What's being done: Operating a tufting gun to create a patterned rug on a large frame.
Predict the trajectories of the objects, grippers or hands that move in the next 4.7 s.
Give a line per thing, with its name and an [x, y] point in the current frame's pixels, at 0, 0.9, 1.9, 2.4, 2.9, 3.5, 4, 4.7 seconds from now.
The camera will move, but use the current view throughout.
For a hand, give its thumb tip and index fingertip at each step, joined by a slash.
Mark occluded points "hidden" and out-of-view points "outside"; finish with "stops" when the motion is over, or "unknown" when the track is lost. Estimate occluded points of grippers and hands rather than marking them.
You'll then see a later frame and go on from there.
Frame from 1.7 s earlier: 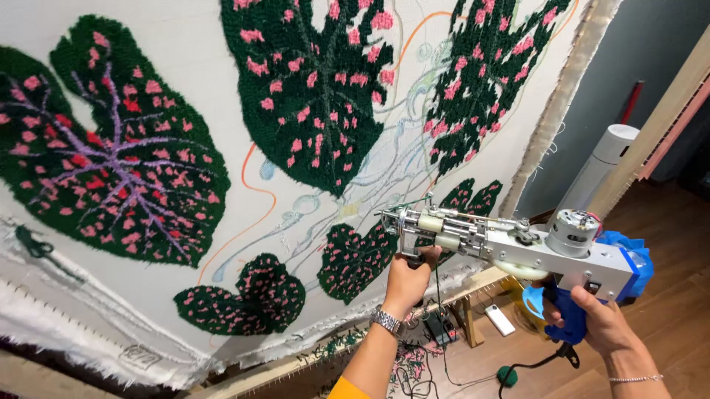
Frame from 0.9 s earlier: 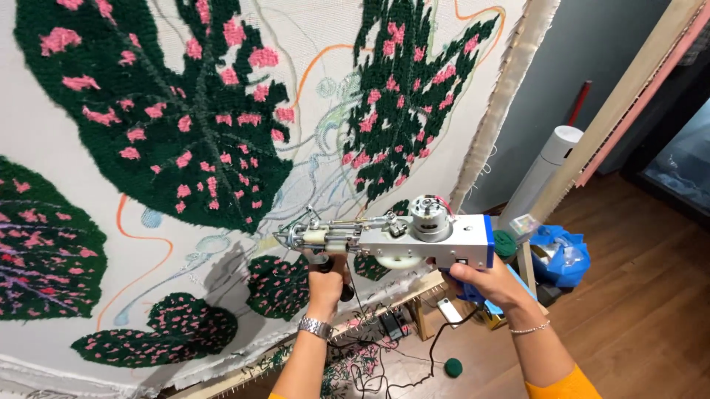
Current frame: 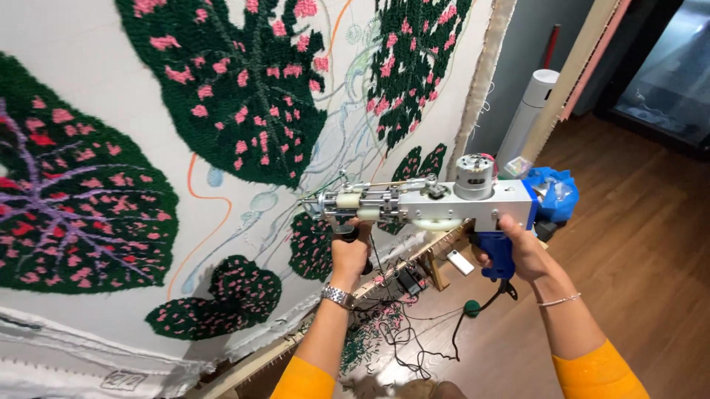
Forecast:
white and blue tufting gun: [438, 207] [483, 162] [442, 148] [431, 149] [389, 149] [379, 155] [381, 149] [415, 145]
left hand: [368, 223]/[370, 227] [405, 188]/[408, 187] [372, 152]/[370, 151] [367, 150]/[364, 154] [342, 145]/[339, 150] [325, 139]/[328, 149] [322, 130]/[326, 142] [357, 142]/[357, 148]
right hand: [505, 218]/[479, 228] [553, 177]/[510, 180] [457, 188]/[459, 193] [446, 186]/[447, 186] [401, 194]/[405, 190] [386, 201]/[385, 197] [385, 195]/[385, 191] [431, 190]/[423, 179]

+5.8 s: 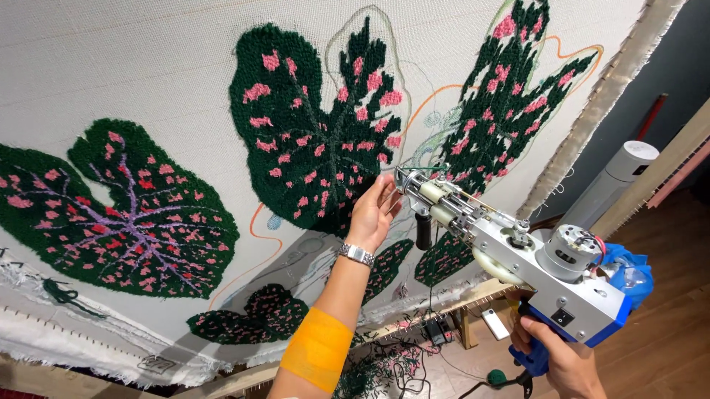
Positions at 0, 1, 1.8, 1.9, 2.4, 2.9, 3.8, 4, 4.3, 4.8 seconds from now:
white and blue tufting gun: [519, 255] [505, 254] [492, 246] [486, 244] [454, 235] [451, 234] [471, 237] [491, 239] [520, 250] [508, 253]
left hand: [378, 180]/[390, 180] [434, 237]/[430, 238] [432, 236]/[426, 239] [427, 229]/[421, 232] [405, 213]/[400, 217] [400, 209]/[393, 214] [414, 210]/[410, 214] [422, 215]/[422, 219] [442, 220]/[444, 227] [436, 233]/[437, 239]
right hand: [525, 319]/[526, 320] [514, 311]/[506, 303] [504, 304]/[494, 295] [495, 298]/[486, 290] [456, 292]/[453, 284] [450, 289]/[448, 285] [469, 293]/[463, 279] [497, 302]/[490, 289] [529, 311]/[520, 304] [519, 316]/[518, 313]

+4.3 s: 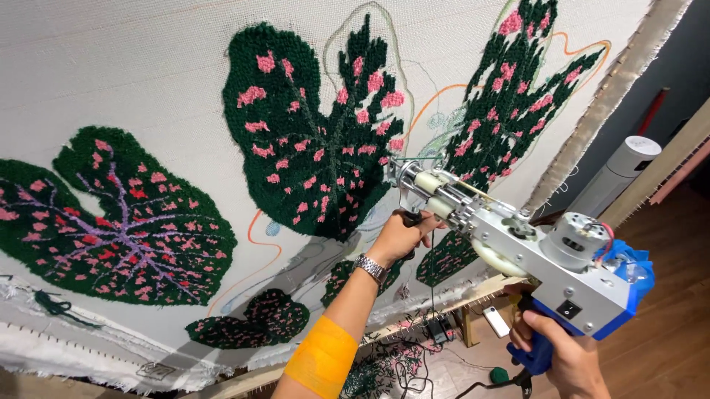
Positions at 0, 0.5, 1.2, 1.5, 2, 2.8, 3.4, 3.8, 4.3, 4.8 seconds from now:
white and blue tufting gun: [519, 250] [507, 253] [495, 249] [464, 239] [445, 233] [456, 230] [514, 248] [516, 250] [521, 250] [511, 253]
left hand: [439, 221]/[441, 228] [433, 234]/[434, 239] [429, 235]/[429, 241] [411, 218]/[408, 227] [395, 209]/[393, 223] [401, 199]/[395, 209] [432, 216]/[434, 222] [432, 228]/[437, 224] [379, 176]/[385, 174] [399, 229]/[403, 213]
right hand: [529, 314]/[521, 306] [520, 319]/[518, 315] [508, 314]/[501, 305] [473, 300]/[468, 289] [450, 294]/[445, 287] [461, 291]/[456, 282] [524, 313]/[516, 303] [528, 317]/[524, 313] [532, 322]/[515, 302] [523, 325]/[520, 315]

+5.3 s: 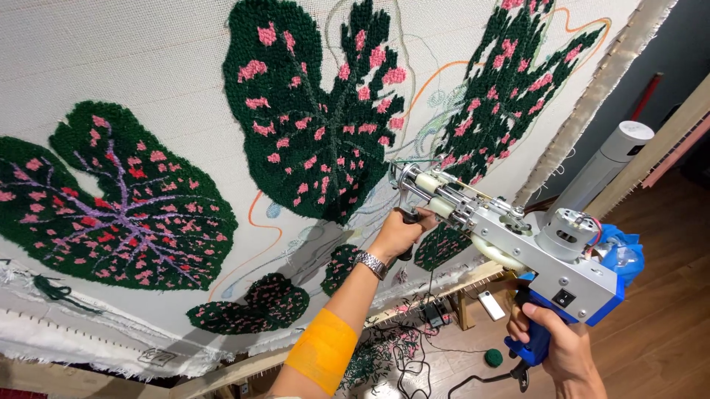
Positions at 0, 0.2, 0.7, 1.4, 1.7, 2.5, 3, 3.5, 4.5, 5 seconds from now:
white and blue tufting gun: [515, 236] [516, 235] [509, 234] [488, 226] [460, 223] [454, 221] [461, 215] [490, 213] [499, 225] [488, 221]
left hand: [428, 224]/[434, 221] [438, 225]/[435, 224] [437, 228]/[428, 229] [430, 215]/[422, 209] [410, 205]/[407, 199] [404, 187]/[387, 191] [405, 180]/[382, 180] [424, 191]/[423, 194] [431, 210]/[433, 216] [429, 208]/[418, 215]
right hand: [529, 307]/[517, 295] [531, 304]/[517, 291] [523, 300]/[517, 297] [501, 288]/[497, 282] [469, 285]/[465, 273] [456, 278]/[454, 274] [462, 270]/[459, 263] [497, 275]/[494, 269] [513, 291]/[501, 279] [501, 284]/[497, 278]

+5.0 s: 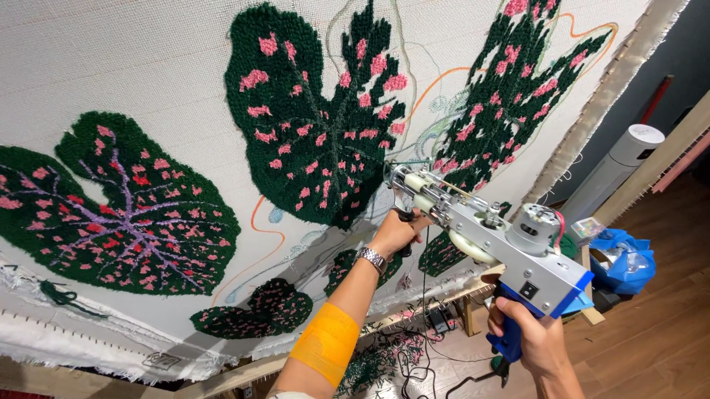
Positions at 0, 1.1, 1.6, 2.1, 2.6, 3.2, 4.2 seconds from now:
white and blue tufting gun: [490, 235] [464, 216] [478, 222] [525, 241] [512, 241] [502, 233] [464, 222]
left hand: [431, 220]/[421, 227] [413, 188]/[409, 198] [416, 196]/[410, 203] [440, 199]/[434, 219] [438, 217]/[435, 223] [435, 218]/[431, 221] [408, 198]/[406, 212]
right hand: [502, 301]/[499, 293] [465, 278]/[463, 269] [477, 283]/[472, 268] [536, 308]/[525, 290] [523, 309]/[521, 302] [514, 300]/[504, 287] [466, 279]/[462, 271]

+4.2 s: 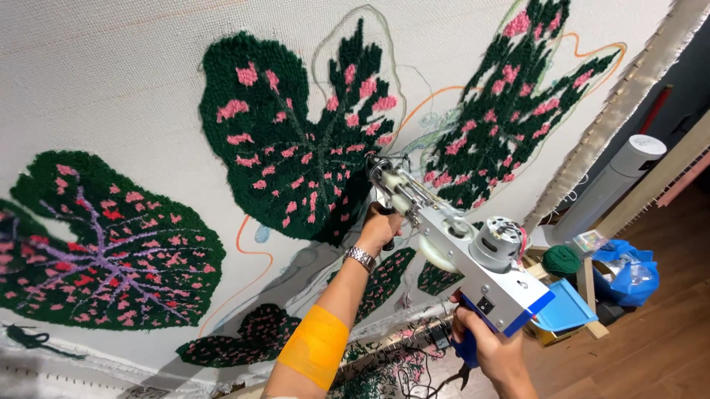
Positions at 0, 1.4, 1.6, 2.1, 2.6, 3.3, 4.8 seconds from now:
white and blue tufting gun: [459, 245] [521, 263] [509, 264] [499, 263] [452, 245] [450, 243] [535, 266]
left hand: [401, 217]/[400, 231] [439, 237]/[433, 245] [436, 248]/[432, 251] [433, 249]/[429, 253] [404, 217]/[403, 223] [403, 209]/[390, 211] [428, 226]/[430, 224]
right hand: [462, 310]/[457, 301] [536, 343]/[522, 325] [524, 343]/[517, 334] [517, 341]/[506, 327] [457, 314]/[458, 308] [453, 313]/[450, 303] [548, 351]/[528, 314]

